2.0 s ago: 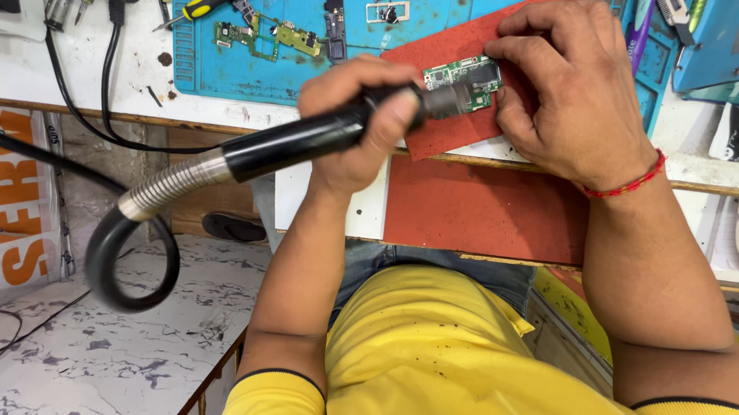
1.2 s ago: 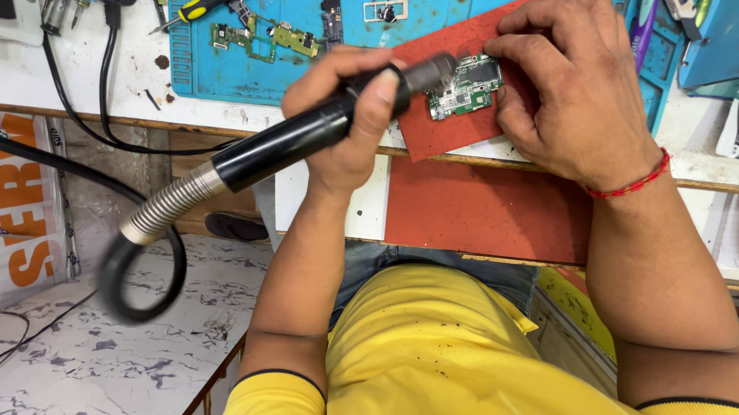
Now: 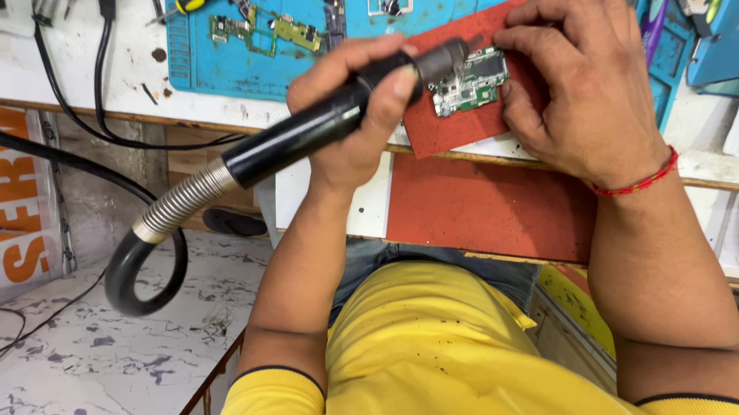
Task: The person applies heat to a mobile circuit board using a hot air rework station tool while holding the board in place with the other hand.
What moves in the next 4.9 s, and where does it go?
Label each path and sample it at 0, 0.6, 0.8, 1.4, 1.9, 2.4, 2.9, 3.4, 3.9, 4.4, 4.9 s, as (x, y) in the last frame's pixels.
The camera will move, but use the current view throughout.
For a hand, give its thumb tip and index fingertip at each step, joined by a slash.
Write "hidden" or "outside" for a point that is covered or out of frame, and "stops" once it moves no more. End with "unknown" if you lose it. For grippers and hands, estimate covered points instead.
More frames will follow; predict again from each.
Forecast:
left hand: (417, 87)/(407, 55) (412, 86)/(405, 51) (397, 80)/(393, 52) (410, 83)/(405, 55) (415, 89)/(410, 61) (409, 93)/(406, 61) (402, 96)/(402, 68) (405, 89)/(403, 62) (405, 89)/(406, 65) (407, 88)/(400, 60) (413, 92)/(406, 64)
right hand: (520, 88)/(515, 51) (533, 90)/(520, 52) (530, 90)/(521, 53) (528, 90)/(519, 53) (532, 89)/(521, 53) (525, 86)/(519, 55) (527, 85)/(521, 51) (525, 85)/(518, 51) (530, 83)/(518, 51) (536, 86)/(520, 52) (540, 86)/(523, 50)

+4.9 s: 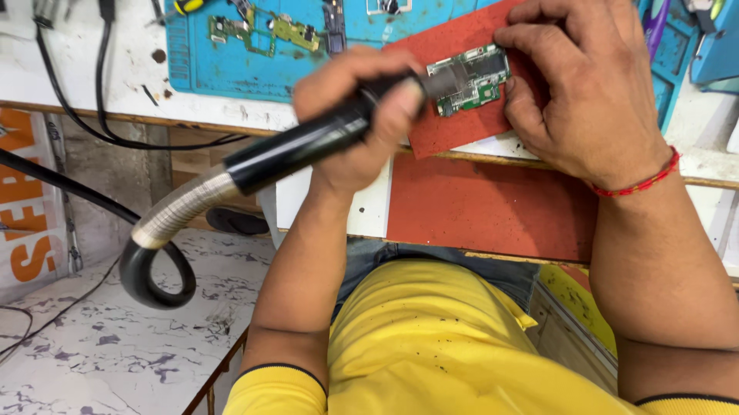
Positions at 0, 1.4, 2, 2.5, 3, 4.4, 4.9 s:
left hand: (407, 95)/(400, 67) (415, 89)/(404, 55) (433, 111)/(420, 72) (417, 101)/(408, 64) (402, 95)/(395, 65) (407, 95)/(403, 69) (418, 99)/(409, 63)
right hand: (537, 87)/(518, 52) (524, 81)/(509, 51) (521, 87)/(509, 53) (527, 83)/(512, 51) (509, 102)/(506, 54) stops

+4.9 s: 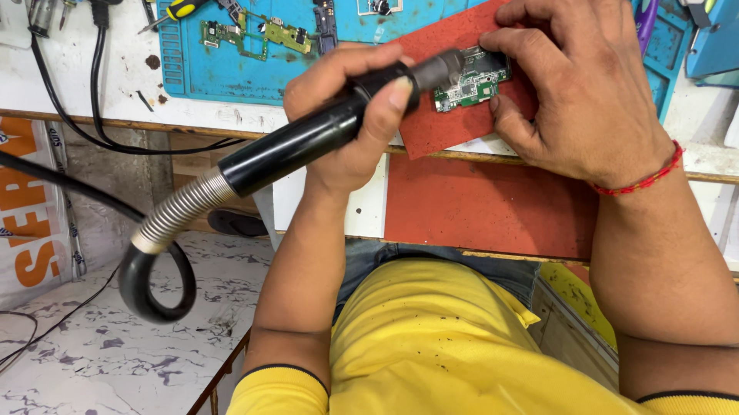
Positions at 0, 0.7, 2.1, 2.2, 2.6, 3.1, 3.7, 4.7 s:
left hand: (410, 97)/(401, 60) (408, 98)/(398, 60) (415, 107)/(407, 73) (415, 105)/(407, 72) (427, 119)/(418, 83) (410, 102)/(402, 66) (395, 89)/(390, 65) (397, 90)/(388, 58)
right hand: (511, 97)/(506, 53) (509, 100)/(509, 40) (525, 81)/(505, 41) (530, 80)/(509, 42) (527, 81)/(508, 44) (530, 81)/(509, 45) (531, 83)/(512, 50) (520, 81)/(506, 50)

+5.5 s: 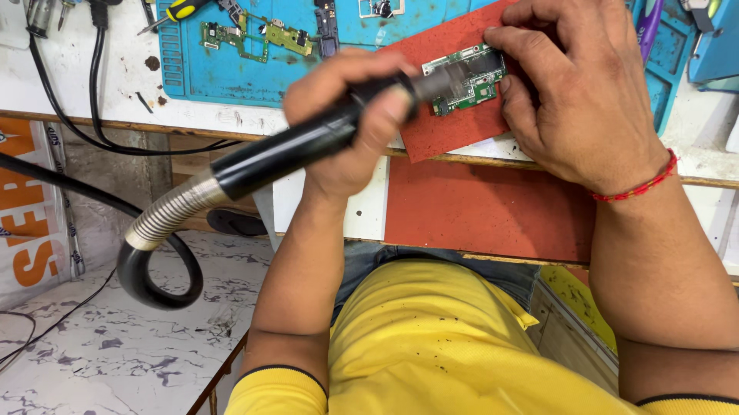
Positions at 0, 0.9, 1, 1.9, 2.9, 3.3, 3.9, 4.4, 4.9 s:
left hand: (403, 101)/(397, 69) (401, 91)/(395, 67) (406, 104)/(401, 74) (408, 98)/(402, 67) (408, 103)/(401, 71) (400, 90)/(395, 66) (408, 113)/(402, 79) (416, 138)/(416, 104) (404, 118)/(401, 90)

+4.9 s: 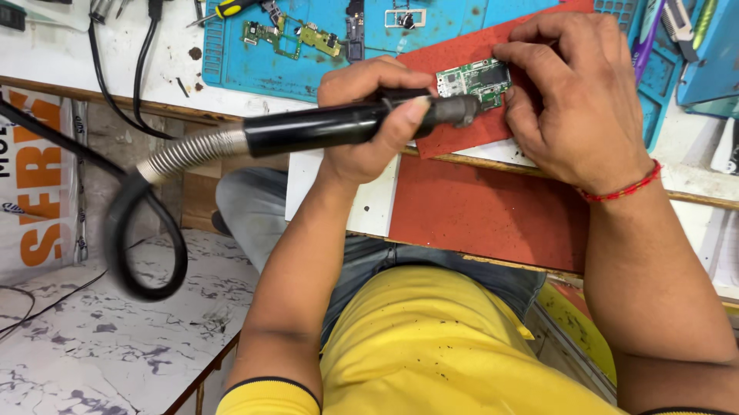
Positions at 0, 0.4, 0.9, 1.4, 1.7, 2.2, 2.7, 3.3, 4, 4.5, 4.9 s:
left hand: (420, 107)/(419, 84) (408, 89)/(411, 71) (409, 76)/(412, 58) (408, 80)/(409, 63) (410, 88)/(410, 65) (420, 105)/(414, 78) (400, 108)/(407, 85) (379, 78)/(388, 61) (396, 84)/(399, 63) (404, 76)/(402, 57) (414, 86)/(409, 68)
right hand: (522, 87)/(507, 59) (518, 88)/(507, 57) (520, 85)/(505, 51) (521, 89)/(508, 50) (521, 86)/(510, 42) stops

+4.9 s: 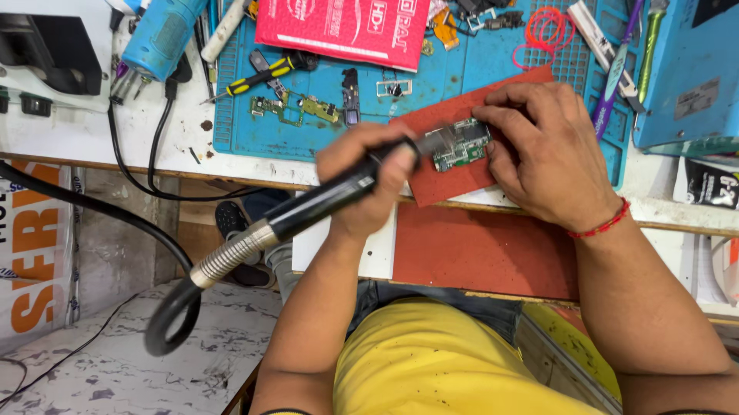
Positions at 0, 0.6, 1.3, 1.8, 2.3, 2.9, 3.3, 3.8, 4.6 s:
left hand: (407, 152)/(401, 137) (420, 169)/(412, 146) (415, 165)/(408, 138) (411, 166)/(403, 139) (413, 165)/(407, 140) (410, 164)/(404, 140) (426, 174)/(414, 149) (426, 176)/(417, 154) (418, 178)/(412, 154)

